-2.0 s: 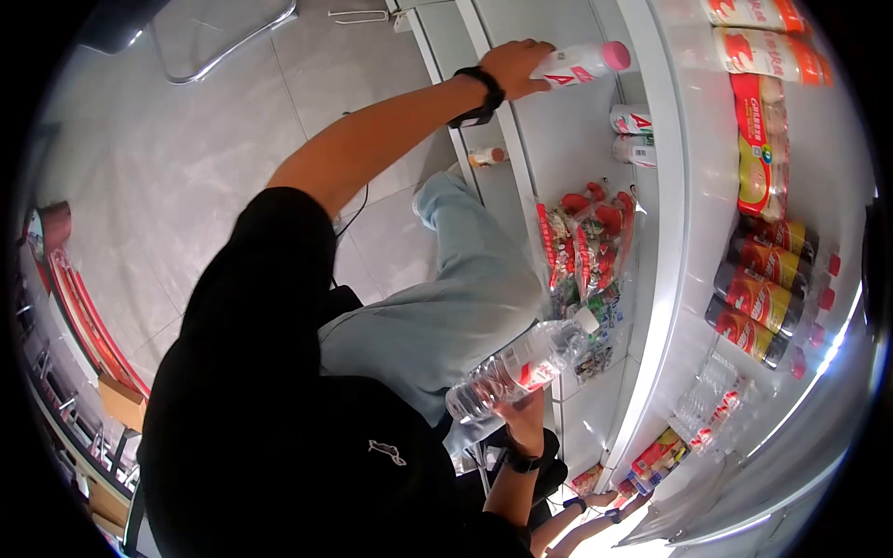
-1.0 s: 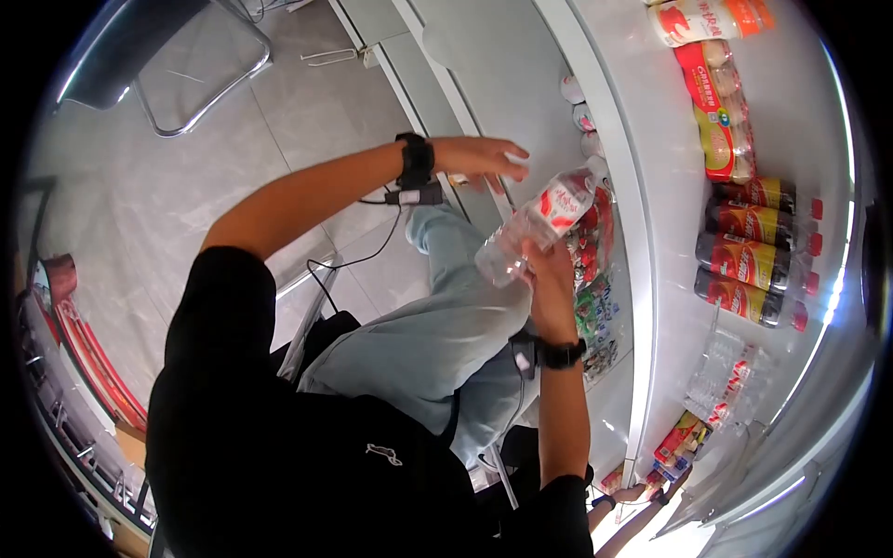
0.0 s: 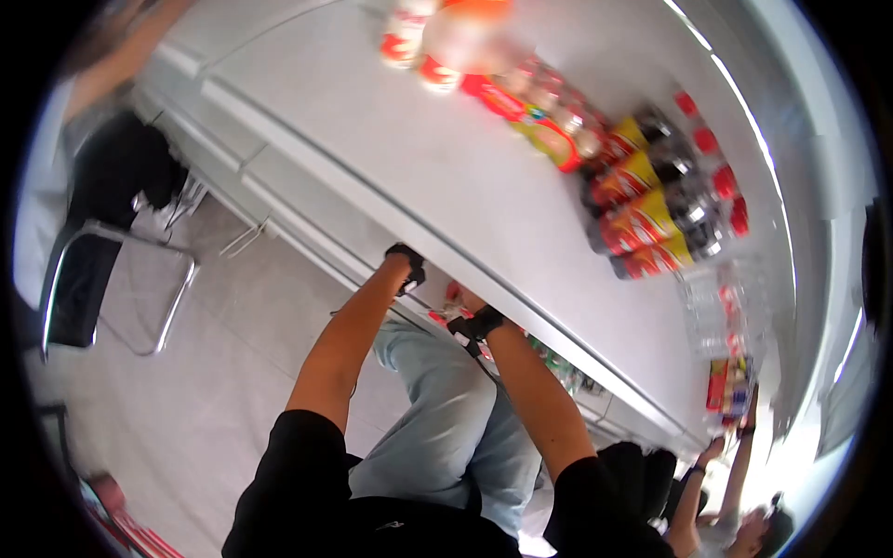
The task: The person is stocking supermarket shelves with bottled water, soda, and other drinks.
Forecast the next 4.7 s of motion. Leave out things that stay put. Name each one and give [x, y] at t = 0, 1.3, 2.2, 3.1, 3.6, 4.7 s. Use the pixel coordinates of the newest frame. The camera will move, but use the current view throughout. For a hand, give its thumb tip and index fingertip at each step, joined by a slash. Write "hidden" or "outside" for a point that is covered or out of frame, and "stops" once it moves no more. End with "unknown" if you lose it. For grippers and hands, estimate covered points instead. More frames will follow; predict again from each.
left hand: [447, 239]/[446, 219] [509, 393]/[514, 386] [530, 443]/[542, 436] [529, 429]/[531, 419] [538, 437]/[542, 427] [613, 507]/[615, 479]
right hand: [458, 255]/[466, 244] [552, 437]/[560, 424] [540, 373]/[546, 369] [512, 360]/[515, 356] [501, 375]/[501, 374] [626, 544]/[627, 514]

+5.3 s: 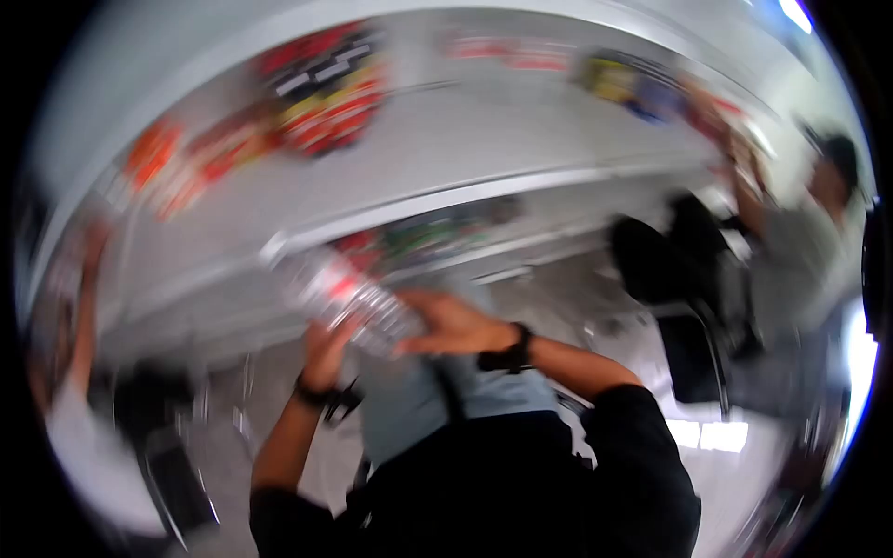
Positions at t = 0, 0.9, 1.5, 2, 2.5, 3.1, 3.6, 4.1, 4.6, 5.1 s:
clear water bottle with red label: [342, 296] [314, 304] [278, 257] hidden hidden hidden hidden hidden hidden hidden
left hand: [357, 312]/[350, 288] [328, 323]/[303, 293] [288, 268]/[267, 250] [278, 232]/[269, 225] [276, 239]/[268, 239] [274, 239]/[268, 241] [345, 259]/[350, 252] [545, 264]/[543, 249] [544, 258]/[540, 237] [547, 285]/[545, 256]
right hand: [406, 348]/[395, 300] [337, 338]/[329, 290] [309, 305]/[295, 276] [292, 266]/[298, 270] [300, 275]/[297, 261] [382, 268]/[365, 258] [547, 262]/[539, 259] [536, 248]/[550, 236] [534, 238]/[537, 232] [557, 281]/[562, 271]

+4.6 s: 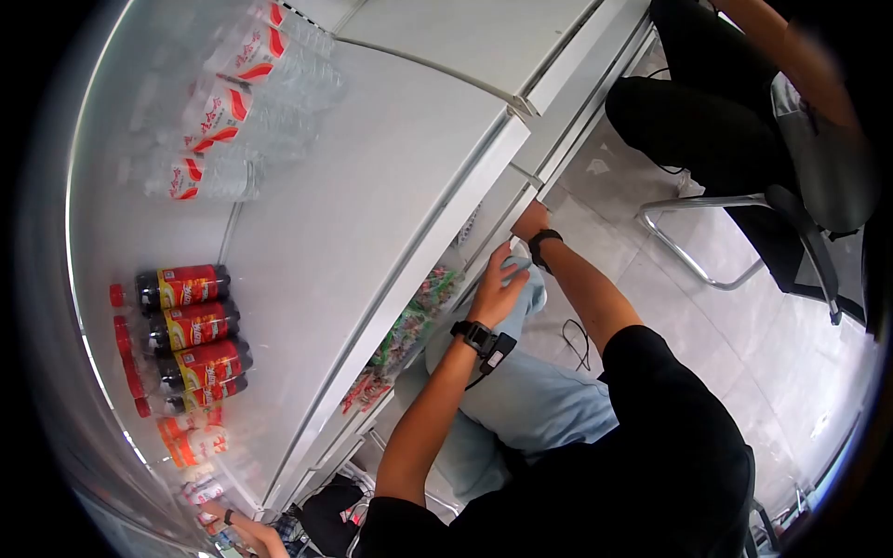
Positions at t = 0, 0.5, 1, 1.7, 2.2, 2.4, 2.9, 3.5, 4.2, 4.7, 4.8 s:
clear water bottle with red label: hidden [558, 278] [451, 518] [257, 524] [394, 483] [371, 475] [318, 415] hidden hidden hidden hidden
left hand: [526, 275]/[506, 242] [543, 328]/[522, 283] [494, 489]/[442, 458] [286, 531]/[261, 519] [416, 500]/[390, 479] [395, 490]/[372, 475] [323, 419]/[309, 415] [330, 391]/[323, 387] [348, 460]/[342, 451] [280, 445]/[266, 427] [264, 422]/[258, 404]
right hand: [509, 214]/[509, 200] [559, 289]/[559, 273] outside [296, 530]/[266, 512] [412, 497]/[387, 471] [390, 487]/[369, 466] [316, 424]/[312, 406] [324, 412]/[318, 396] [368, 494]/[358, 489] [265, 242]/[261, 160] [286, 223]/[287, 136]

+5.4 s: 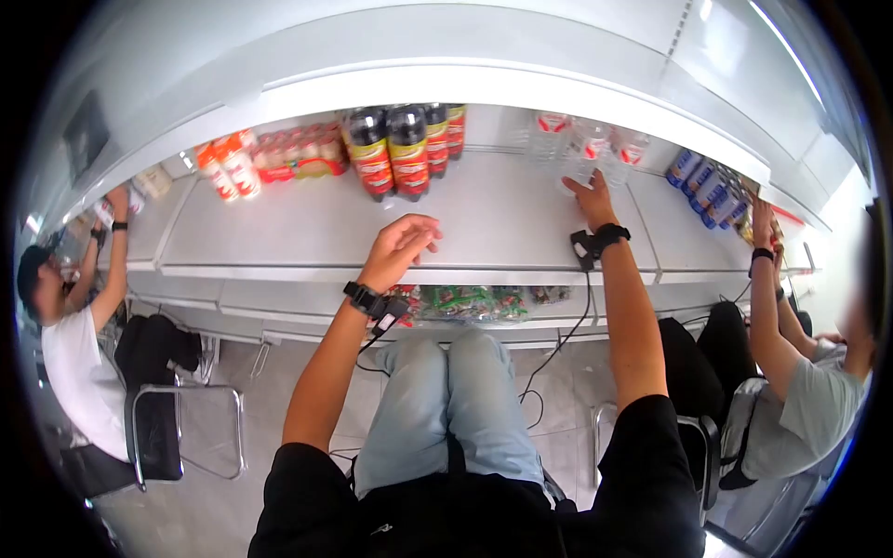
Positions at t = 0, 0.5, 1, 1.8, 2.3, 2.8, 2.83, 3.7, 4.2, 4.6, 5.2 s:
clear water bottle with red label: [587, 156] [504, 179] [348, 274] [310, 290] [320, 293] [318, 285] stops
clear water bottle with red label: [627, 156] [627, 156] [627, 156] [627, 156] [627, 156] [627, 156] [627, 156] [624, 160] [615, 169] [498, 184] [421, 374]
left hand: [428, 234]/[436, 227] [443, 254]/[440, 220] [349, 320]/[320, 279] [314, 304]/[302, 276] [318, 298]/[307, 278] [362, 332]/[371, 325] [374, 325]/[383, 317] [483, 217]/[489, 210] [495, 230]/[495, 209] [504, 238]/[488, 191] [388, 383]/[381, 345]
right hand: [566, 179]/[593, 172] [480, 242]/[497, 210] [361, 324]/[356, 289] [306, 313]/[313, 277] [320, 309]/[325, 279] [475, 296]/[464, 289] [492, 278]/[482, 269] [597, 177]/[619, 176] [580, 204]/[602, 198] [492, 239]/[520, 196] [418, 383]/[399, 361]

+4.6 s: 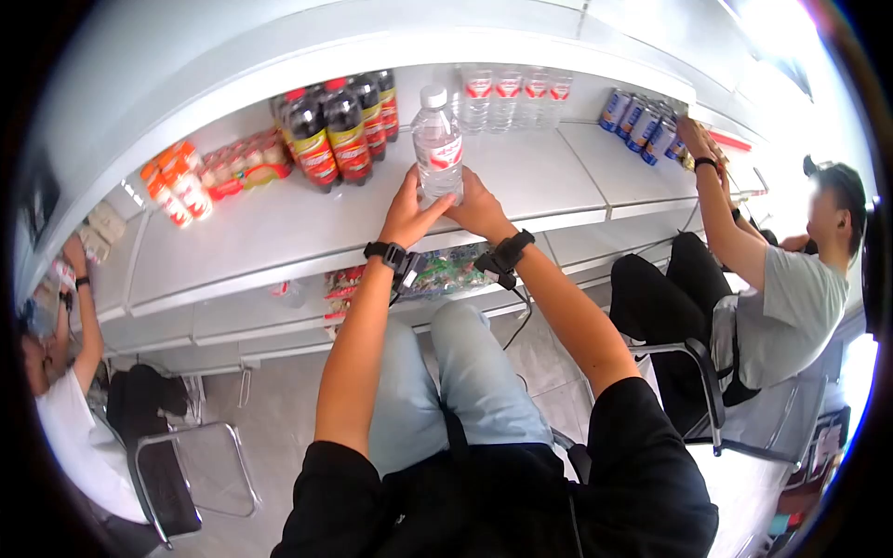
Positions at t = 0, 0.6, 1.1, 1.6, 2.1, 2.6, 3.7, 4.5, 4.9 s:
clear water bottle with red label: [438, 149] [404, 344] [312, 324] [308, 294] [311, 297] [301, 288] stops
clear water bottle with red label: [476, 100] [476, 100] [476, 100] [476, 100] [476, 100] [476, 100] [466, 115] [466, 126] [461, 150]
left hand: [453, 197]/[430, 158] [372, 363]/[357, 325] [317, 339]/[299, 313] [317, 307]/[293, 295] [319, 316]/[292, 302] [413, 220]/[412, 196] [474, 124]/[453, 107] [479, 165]/[441, 141] [470, 199]/[440, 166]
right hand: [442, 204]/[461, 160] [401, 361]/[377, 344] [317, 341]/[304, 306] [298, 293]/[303, 274] [312, 309]/[310, 287] [468, 149]/[460, 133] [481, 134]/[485, 118] [470, 170]/[469, 151] [463, 199]/[456, 174]

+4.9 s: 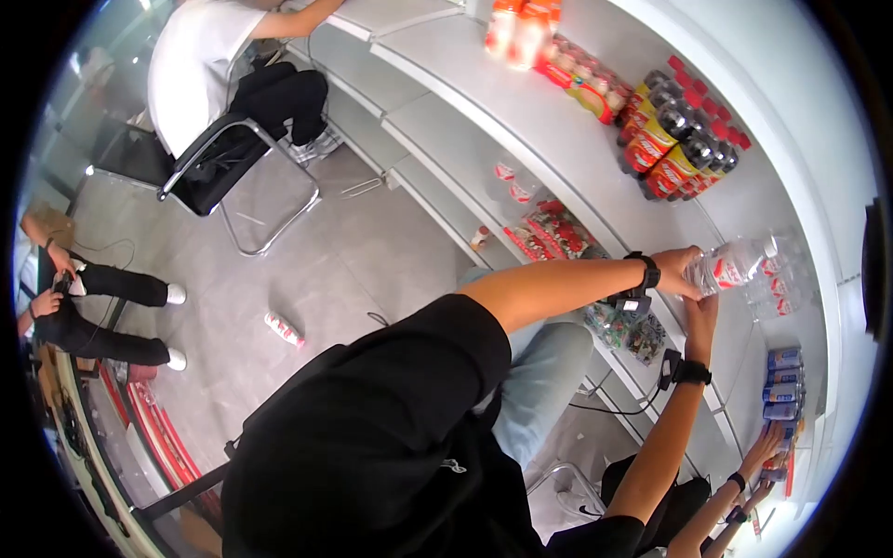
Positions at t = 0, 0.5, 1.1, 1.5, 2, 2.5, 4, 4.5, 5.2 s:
clear water bottle with red label: [726, 268] [537, 275] [438, 178] [472, 143] [483, 151] [483, 153] hidden hidden [516, 162]
clear water bottle with red label: [758, 267] [758, 267] [758, 267] [758, 267] [758, 267] [758, 267] [758, 267] [756, 270] [740, 281]
left hand: [695, 299]/[700, 256] [533, 306]/[533, 241] [448, 197]/[446, 172] [477, 158]/[476, 129] [486, 165]/[486, 141] [485, 167]/[480, 140] [733, 288]/[734, 254] [741, 284]/[742, 248] [710, 313]/[716, 267]
right hand: [690, 293]/[701, 273] [530, 303]/[553, 274] [441, 223]/[463, 188] [453, 190]/[478, 158] [457, 192]/[484, 164] [460, 204]/[480, 178] [733, 337]/[739, 320] [736, 301]/[747, 287] [716, 319]/[714, 307]

